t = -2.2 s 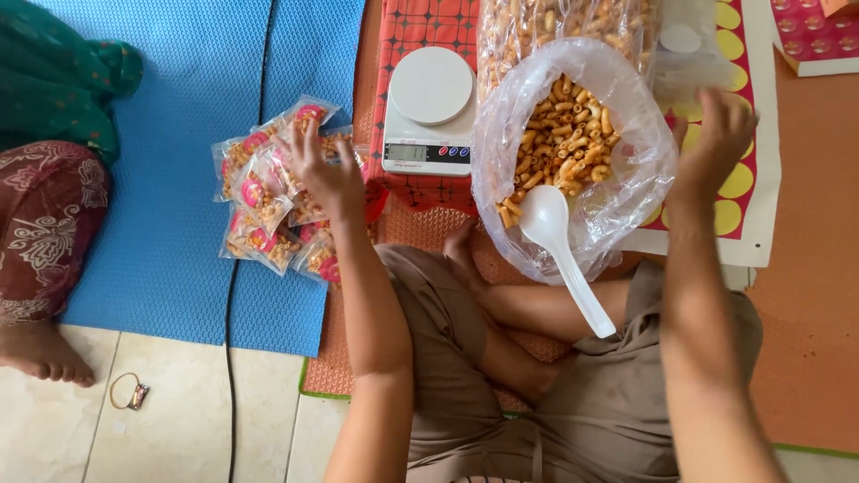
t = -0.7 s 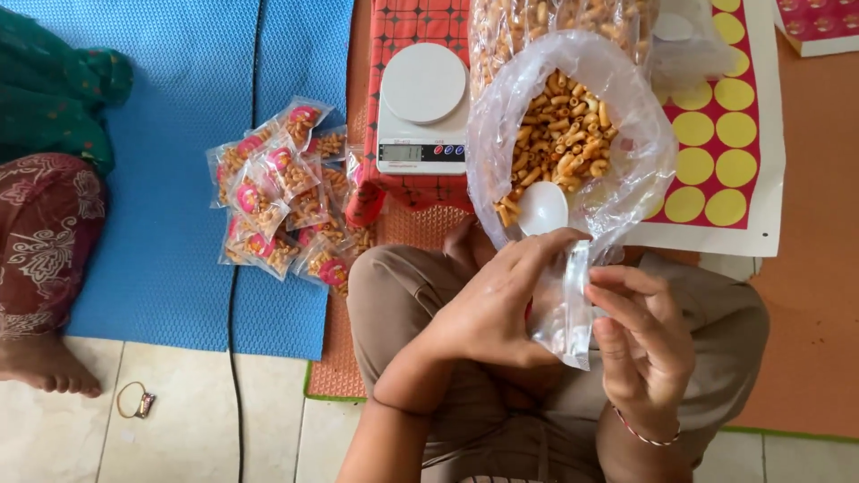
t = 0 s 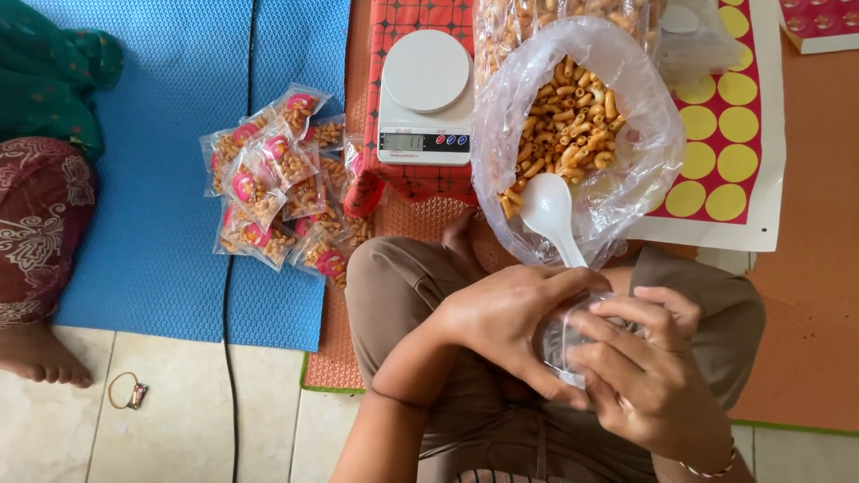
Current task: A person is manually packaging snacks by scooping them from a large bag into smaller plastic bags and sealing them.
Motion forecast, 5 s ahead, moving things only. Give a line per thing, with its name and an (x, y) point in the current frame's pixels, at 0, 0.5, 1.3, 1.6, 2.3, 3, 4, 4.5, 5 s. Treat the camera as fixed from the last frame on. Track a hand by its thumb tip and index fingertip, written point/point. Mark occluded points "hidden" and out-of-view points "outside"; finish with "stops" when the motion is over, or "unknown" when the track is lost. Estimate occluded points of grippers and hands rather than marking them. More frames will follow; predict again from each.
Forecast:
white plastic rice spoon: (560, 236) (563, 236) (585, 226) (619, 221) (637, 238) (612, 238) (574, 226) stops
small clear zip pouch with pink label: (574, 343) (463, 252) (466, 229) (504, 222) (524, 221) (528, 223) (452, 199) stops
left hand: (573, 397)/(595, 297) (492, 266)/(473, 210) (498, 249)/(469, 197) (524, 236)/(491, 198) (549, 240)/(516, 190) (556, 248)/(515, 182) (483, 213)/(427, 166) stops
right hand: (575, 364)/(572, 359) (569, 285)/(597, 255) (613, 262)/(627, 241) (652, 257)/(666, 235) (683, 286)/(701, 257) (673, 290)/(677, 270) (605, 257)/(601, 238) (595, 260)/(601, 238) (597, 257)/(606, 235)

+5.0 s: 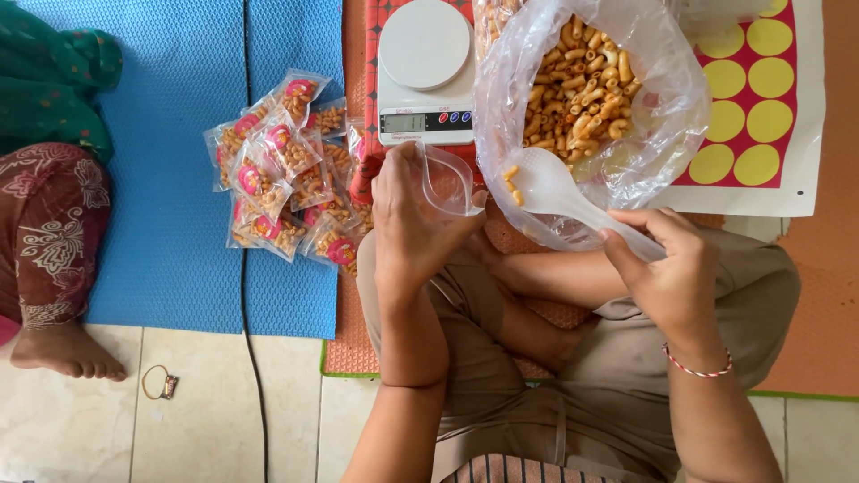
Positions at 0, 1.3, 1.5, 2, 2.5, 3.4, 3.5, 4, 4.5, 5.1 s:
white plastic rice spoon: (580, 205) (633, 162) (591, 134) (582, 161) (550, 181) (631, 203) (646, 203) (598, 225) (587, 204) (594, 207)
small clear zip pouch with pink label: (444, 182) (471, 189) (442, 180) (509, 229) (510, 239) (493, 213) (505, 210) (524, 208) (434, 192) (439, 194)
left hand: (481, 201)/(414, 146) (511, 189)/(462, 160) (490, 187)/(422, 143) (532, 275)/(536, 185) (528, 285)/(504, 206) (529, 216)/(483, 183) (534, 222)/(490, 181) (541, 218)/(505, 182) (483, 201)/(425, 171) (484, 208)/(432, 178)
right hand: (604, 237)/(613, 213) (675, 218)/(674, 192) (619, 161)/(612, 145) (610, 193)/(608, 173) (580, 216)/(574, 205) (662, 244)/(676, 213) (682, 248)/(697, 219) (652, 277)/(654, 254) (617, 242)/(617, 221) (614, 246)/(629, 218)

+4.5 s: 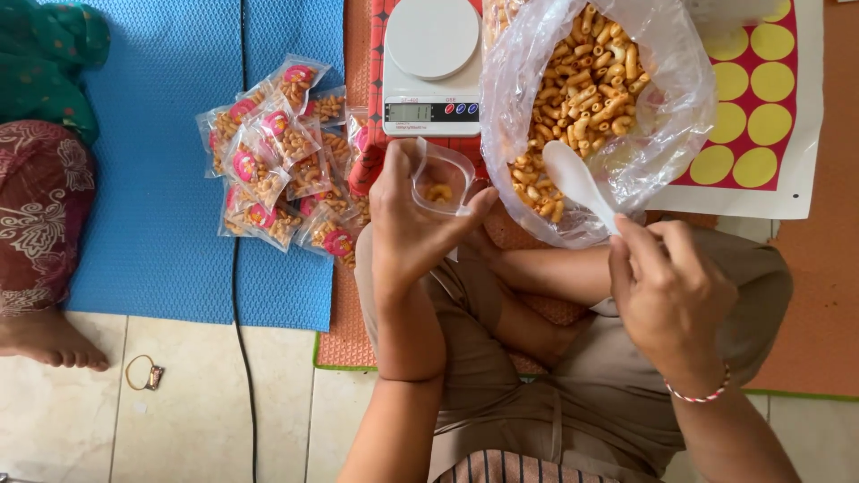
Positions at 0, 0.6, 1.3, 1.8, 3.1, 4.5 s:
white plastic rice spoon: (593, 199) (600, 202) (604, 213) (611, 255) (584, 206) (622, 217)
small clear zip pouch with pink label: (442, 181) (447, 184) (524, 202) (477, 247) (455, 194) (520, 201)
left hand: (491, 192)/(433, 159) (493, 199)/(441, 166) (539, 217)/(504, 171) (523, 296)/(490, 213) (504, 222)/(453, 134) (540, 214)/(517, 160)
right hand: (622, 237)/(623, 216) (619, 242)/(635, 214) (654, 266)/(662, 254) (572, 284)/(545, 290) (603, 234)/(612, 212) (664, 263)/(683, 252)

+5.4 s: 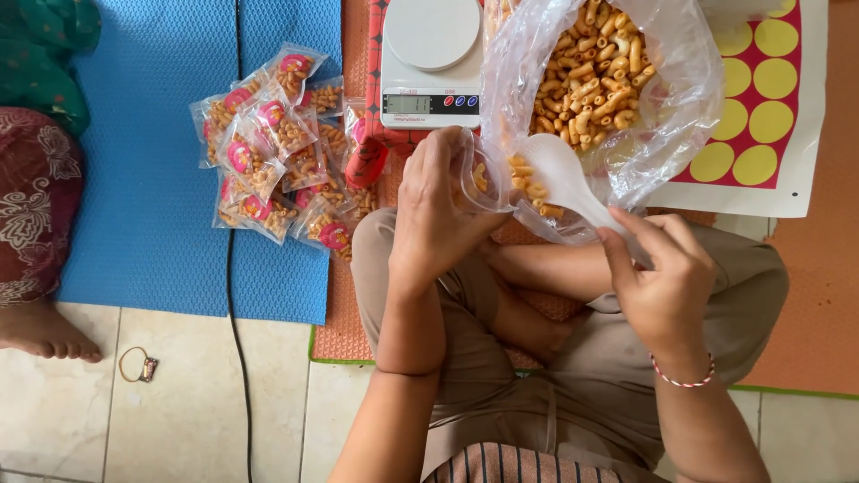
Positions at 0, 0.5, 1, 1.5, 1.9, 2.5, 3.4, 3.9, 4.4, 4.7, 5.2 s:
white plastic rice spoon: (587, 203) (628, 196) (619, 206) (639, 203) (585, 212) (583, 206) (586, 216) (598, 195) (591, 202) (649, 193) (622, 215)
small clear zip pouch with pink label: (482, 178) (500, 187) (533, 193) (519, 185) (488, 172) (480, 165) (513, 237) (507, 239) (500, 238) (518, 197) (539, 194)
left hand: (516, 198)/(466, 137) (538, 207)/(488, 146) (561, 207)/(518, 150) (554, 209)/(507, 143) (526, 190)/(466, 127) (524, 186)/(464, 124) (520, 277)/(521, 202) (516, 284)/(517, 194) (518, 285)/(504, 196) (541, 222)/(506, 155) (567, 217)/(530, 151)
right hand: (603, 232)/(614, 207) (651, 228)/(667, 201) (658, 256)/(671, 240) (666, 248)/(688, 233) (608, 246)/(613, 225) (604, 238)/(608, 218) (605, 244)/(611, 221) (610, 222)/(623, 197) (602, 231)/(616, 204) (670, 232)/(695, 200) (663, 265)/(674, 248)

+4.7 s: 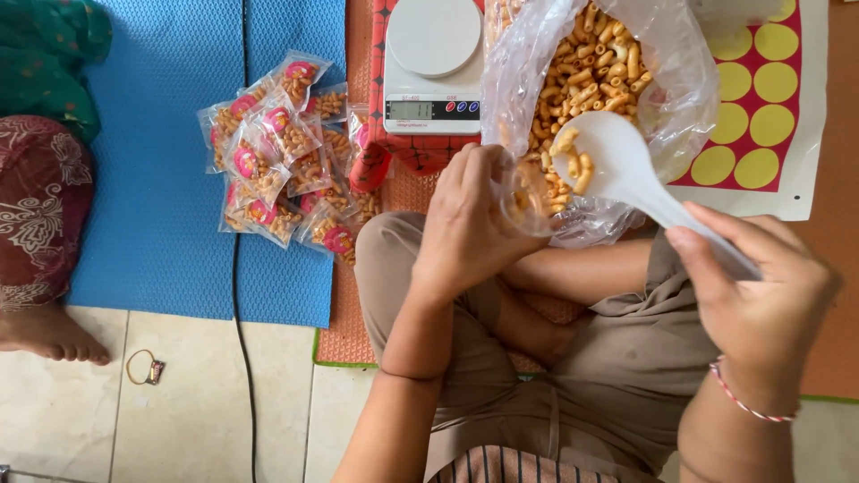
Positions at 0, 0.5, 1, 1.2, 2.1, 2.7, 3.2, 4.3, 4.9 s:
white plastic rice spoon: (650, 196) (623, 218) (699, 195) (618, 151) (845, 21) (673, 46) (739, 149) (580, 203) (591, 213)
small clear zip pouch with pink label: (519, 200) (541, 197) (552, 223) (585, 231) (669, 99) (629, 124) (481, 166) (480, 196) (476, 193)
left hand: (543, 224)/(507, 159) (569, 220)/(532, 155) (597, 240)/(545, 181) (609, 244)/(575, 176) (636, 175)/(627, 82) (652, 162)/(623, 62) (554, 233)/(500, 83) (535, 240)/(489, 120) (532, 236)/(484, 119)
right hand: (671, 235)/(696, 202) (664, 268)/(674, 250) (682, 267)/(697, 221) (605, 219)/(601, 182) (751, 55)/outside (680, 104)/(670, 83) (764, 224)/(788, 156) (639, 207)/(636, 212) (620, 252)/(620, 227)

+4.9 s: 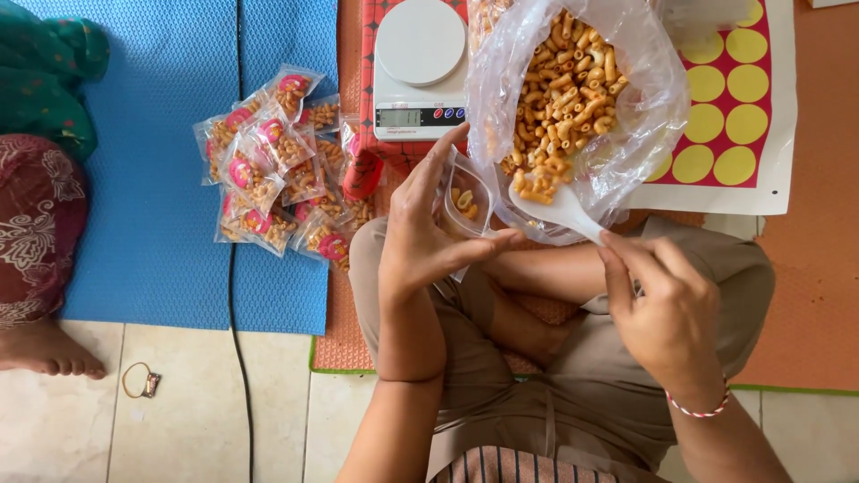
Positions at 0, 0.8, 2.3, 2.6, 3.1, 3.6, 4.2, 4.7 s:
white plastic rice spoon: (577, 217) (590, 209) (593, 161) (694, 106) (658, 120) (617, 227) (578, 216) (573, 216)
small clear zip pouch with pink label: (463, 200) (470, 198) (561, 242) (592, 230) (570, 229) (458, 211) (467, 204) (484, 208)
left hand: (520, 240)/(469, 129) (523, 236)/(472, 126) (593, 260)/(578, 172) (557, 258)/(557, 175) (566, 280)/(529, 159) (508, 225)/(450, 147) (504, 225)/(459, 143) (498, 222)/(484, 140)
right hand: (607, 255)/(606, 230) (606, 243)/(614, 217) (586, 239)/(576, 214) (662, 208)/(653, 191) (632, 199)/(626, 213) (655, 265)/(663, 211) (590, 236)/(598, 213) (587, 245)/(603, 228)

